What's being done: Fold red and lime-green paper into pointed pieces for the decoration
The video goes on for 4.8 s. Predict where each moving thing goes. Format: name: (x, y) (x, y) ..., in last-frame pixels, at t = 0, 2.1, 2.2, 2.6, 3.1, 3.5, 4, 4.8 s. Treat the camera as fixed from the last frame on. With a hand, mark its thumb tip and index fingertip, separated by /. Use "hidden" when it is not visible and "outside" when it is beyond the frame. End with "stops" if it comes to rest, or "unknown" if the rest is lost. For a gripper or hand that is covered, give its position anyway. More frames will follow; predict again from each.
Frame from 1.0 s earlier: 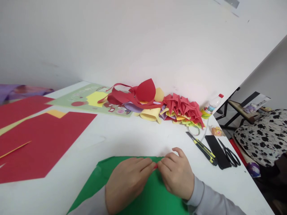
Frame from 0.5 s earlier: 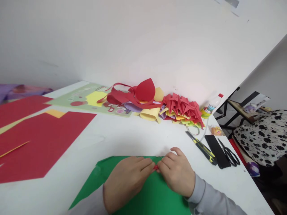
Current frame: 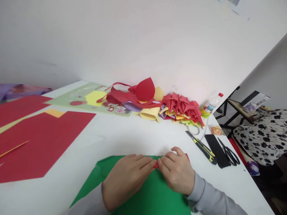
pointed folded red paper piece: (156, 165) (157, 165) (157, 165) (158, 164) (157, 165) (156, 167) (158, 163) (159, 160)
right hand: (160, 166)/(158, 166) (162, 166)/(157, 164) (163, 167)/(157, 165) (162, 165)/(158, 160) (166, 164)/(160, 164) (161, 165)/(157, 163) (165, 162)/(160, 164) (165, 159)/(161, 161)

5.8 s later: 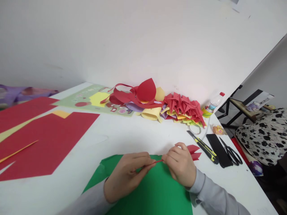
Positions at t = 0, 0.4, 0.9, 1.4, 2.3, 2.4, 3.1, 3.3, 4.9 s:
left hand: (153, 162)/(154, 170) (156, 163)/(157, 163) (152, 159)/(157, 161) (151, 159)/(155, 160) (152, 160)/(156, 162) (149, 160)/(154, 163) (154, 160)/(157, 158) (151, 159)/(154, 160) unknown

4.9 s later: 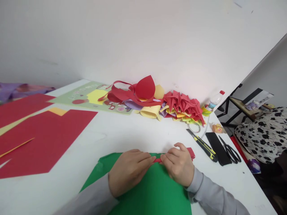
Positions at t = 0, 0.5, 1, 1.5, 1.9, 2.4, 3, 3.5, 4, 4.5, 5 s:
pointed folded red paper piece: (158, 160) (157, 160) (158, 161) (157, 159) (157, 160) (158, 154) (162, 145) (160, 153) (158, 158) (158, 159) (163, 161)
right hand: (163, 158)/(161, 159) (162, 160)/(159, 160) (161, 163)/(158, 161) (161, 160)/(158, 158) (161, 161)/(159, 160) (165, 154)/(162, 152) (175, 146)/(170, 144) (169, 155)/(166, 160) (166, 159)/(164, 166) (166, 159)/(164, 167) (161, 157)/(164, 171)

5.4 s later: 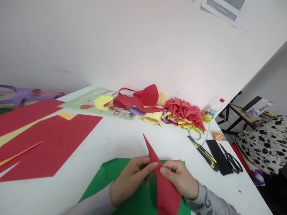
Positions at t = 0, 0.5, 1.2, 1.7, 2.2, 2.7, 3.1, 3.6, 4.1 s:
pointed folded red paper piece: (161, 171) (157, 161) (152, 147) (146, 155) (155, 171) (167, 178) (169, 177) stops
left hand: (161, 163)/(150, 179) (152, 149)/(141, 167) (147, 143)/(143, 155) (154, 154)/(150, 144) unknown
right hand: (160, 167)/(161, 180) (164, 161)/(167, 174) (168, 155)/(165, 160) (174, 159)/(173, 142) (171, 167)/(170, 159) (173, 169)/(172, 163) (174, 166)/(174, 165) (174, 169)/(172, 165) (175, 170)/(171, 162)

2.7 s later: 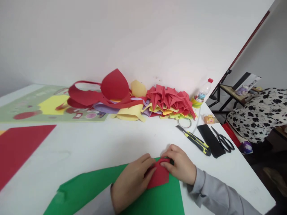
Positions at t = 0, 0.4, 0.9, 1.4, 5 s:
pointed folded red paper piece: (155, 178) (156, 177) (156, 178) (156, 178) (162, 173)
right hand: (162, 166)/(160, 161) (163, 163)/(161, 163) (162, 167)/(158, 164) (163, 168)/(157, 161) (168, 161)/(167, 165)

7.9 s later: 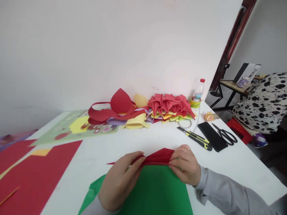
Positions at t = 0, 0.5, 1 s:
pointed folded red paper piece: (152, 159) (155, 164) (151, 166)
left hand: (140, 165)/(146, 158) (145, 167)/(152, 159) (138, 165)/(141, 165)
right hand: (171, 165)/(169, 166) (164, 168)/(164, 167) (150, 168)/(156, 169)

